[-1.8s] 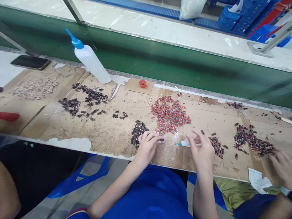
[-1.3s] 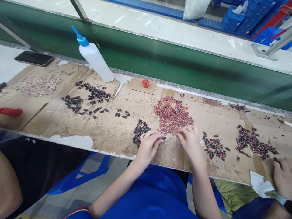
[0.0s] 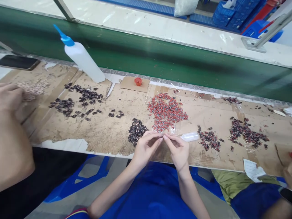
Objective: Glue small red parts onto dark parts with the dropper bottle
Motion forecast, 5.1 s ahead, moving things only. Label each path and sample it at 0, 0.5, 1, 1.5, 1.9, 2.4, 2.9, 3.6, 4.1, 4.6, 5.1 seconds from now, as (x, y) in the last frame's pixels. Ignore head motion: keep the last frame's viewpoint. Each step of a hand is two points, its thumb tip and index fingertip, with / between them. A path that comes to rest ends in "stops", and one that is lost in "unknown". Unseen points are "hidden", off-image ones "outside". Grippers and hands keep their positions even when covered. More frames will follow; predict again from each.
small dropper bottle with blue tip: (189, 137) (189, 137) (189, 137) (189, 137) (188, 138) (199, 137) (201, 143) (259, 168) (229, 154) (208, 145) (213, 142)
small dark part: (162, 136) (166, 138) (166, 139) (152, 149) (154, 145) (157, 143) (162, 143) (189, 150) (186, 153) (185, 153) (195, 145)
small red part: (164, 134) (168, 138) (167, 139) (154, 149) (154, 145) (158, 143) (163, 143) (190, 151) (186, 153) (186, 153) (194, 145)
left hand: (162, 138)/(164, 137) (164, 141)/(167, 139) (164, 142)/(168, 140) (151, 151)/(154, 150) (153, 147)/(154, 146) (156, 144)/(156, 144) (161, 144)/(164, 142) (189, 150)/(191, 150) (187, 156)/(190, 151) (185, 156)/(185, 155) (178, 150)/(182, 144)
right hand: (164, 137)/(163, 135) (167, 141)/(166, 137) (168, 141)/(165, 139) (156, 151)/(152, 150) (185, 144)/(185, 134) (202, 141)/(191, 142) (206, 147)/(195, 145) (269, 175)/(251, 164) (231, 159)/(227, 145) (189, 157)/(204, 143) (196, 146)/(212, 138)

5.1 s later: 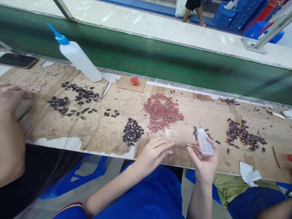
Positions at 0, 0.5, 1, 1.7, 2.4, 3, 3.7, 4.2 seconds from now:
small dropper bottle with blue tip: (204, 142) (206, 148) (182, 144) (172, 141) (172, 141) (177, 139) hidden hidden
small dark part: hidden hidden (156, 139) (157, 139) (157, 139) (155, 139) (148, 137) (150, 133)
left hand: (170, 151)/(175, 145) (143, 132)/(145, 134) (155, 140)/(158, 140) (154, 139)/(157, 138) (154, 139)/(157, 139) (150, 138)/(157, 137) (142, 138)/(150, 136) (146, 135)/(151, 134)
right hand: (188, 147)/(205, 139) (204, 146)/(207, 139) (182, 141)/(179, 141) (172, 138)/(170, 141) (172, 138)/(170, 142) (175, 141)/(180, 138) (165, 126)/(163, 130) (159, 132)/(157, 134)

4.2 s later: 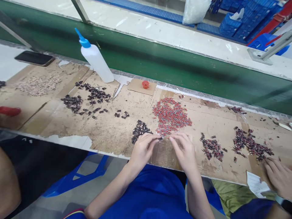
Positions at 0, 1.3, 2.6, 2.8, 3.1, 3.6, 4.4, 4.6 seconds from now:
small dropper bottle with blue tip: hidden (189, 146) (189, 146) (189, 146) (189, 146) (188, 144) (192, 151) (188, 148)
small dark part: (161, 138) (168, 144) hidden hidden hidden hidden hidden hidden
small red part: (169, 137) (170, 144) hidden hidden hidden hidden hidden hidden
left hand: (157, 140)/(162, 139) (167, 146)/(169, 145) (149, 129)/(153, 129) (148, 130)/(152, 130) (143, 128)/(149, 129) (150, 133)/(156, 134) (164, 143)/(168, 141) (164, 143)/(168, 140)
right hand: (171, 138)/(168, 139) (171, 145)/(168, 148) (212, 144)/(210, 140) (192, 133)/(189, 132) (173, 127)/(176, 131) (180, 145)/(184, 140) (188, 147)/(186, 149) (185, 144)/(183, 148)

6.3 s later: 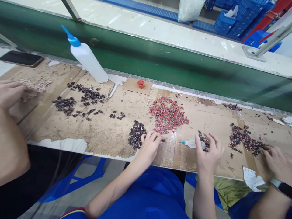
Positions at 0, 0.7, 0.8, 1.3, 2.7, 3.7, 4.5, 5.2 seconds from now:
small dropper bottle with blue tip: (194, 144) (196, 145) (196, 145) (196, 145) (194, 146) (193, 145) (183, 145) (183, 145)
small red part: hidden (172, 133) (170, 135) (166, 138) hidden hidden hidden hidden
left hand: (159, 140)/(164, 140) (157, 138)/(163, 137) (159, 138)/(164, 137) (162, 140)/(166, 140) (146, 133)/(147, 135) (166, 143)/(167, 141) stops
right hand: (196, 136)/(201, 133) (173, 134)/(170, 133) (171, 137)/(167, 136) (168, 140)/(164, 139) (193, 148)/(195, 140) (190, 142)/(190, 142) (180, 142)/(179, 144) (181, 141)/(179, 144)

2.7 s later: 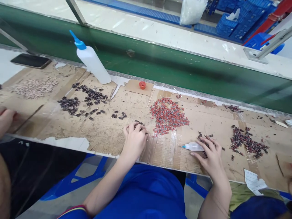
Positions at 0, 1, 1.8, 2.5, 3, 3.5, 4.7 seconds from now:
small dropper bottle with blue tip: (194, 147) (193, 146) (183, 145) (183, 145) (189, 142) (189, 135) (189, 135)
small dark part: hidden (166, 143) (166, 143) (166, 143) (164, 140) (160, 138) (165, 138)
left hand: (146, 133)/(148, 136) (166, 143)/(167, 141) (165, 142)/(167, 141) (165, 142)/(167, 142) (162, 140)/(166, 140) (158, 139)/(163, 136) (163, 139)/(168, 139)
right hand: (193, 150)/(195, 141) (190, 143)/(190, 143) (180, 142)/(179, 145) (181, 142)/(179, 144) (190, 139)/(198, 136) (175, 127)/(173, 130) (168, 140)/(164, 136)

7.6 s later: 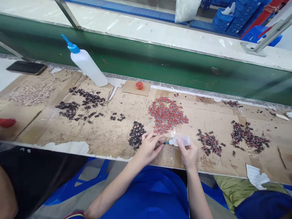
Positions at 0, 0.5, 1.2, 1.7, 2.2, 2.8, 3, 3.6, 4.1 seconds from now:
small dropper bottle with blue tip: (179, 141) (180, 141) (194, 135) (194, 129) stops
small dark part: (164, 143) (165, 143) (163, 143) (162, 142) (163, 138) (166, 145) (166, 146) (168, 145) (170, 150)
small red part: hidden hidden hidden hidden (166, 137) (167, 145) (167, 146) (169, 145) (171, 149)
left hand: (161, 144)/(165, 137) (161, 144)/(164, 137) (158, 142)/(165, 143) (159, 141)/(164, 142) (161, 140)/(166, 139) (166, 145)/(169, 145) (167, 148)/(170, 146) (168, 147)/(170, 146) (169, 151)/(173, 149)
right hand: (177, 139)/(176, 141) (177, 140)/(177, 142) (195, 132)/(203, 131) (172, 126)/(171, 128) (171, 135)/(166, 135) (174, 144)/(165, 147) (173, 147)/(165, 148) (171, 147)/(168, 144) (172, 151)/(170, 150)

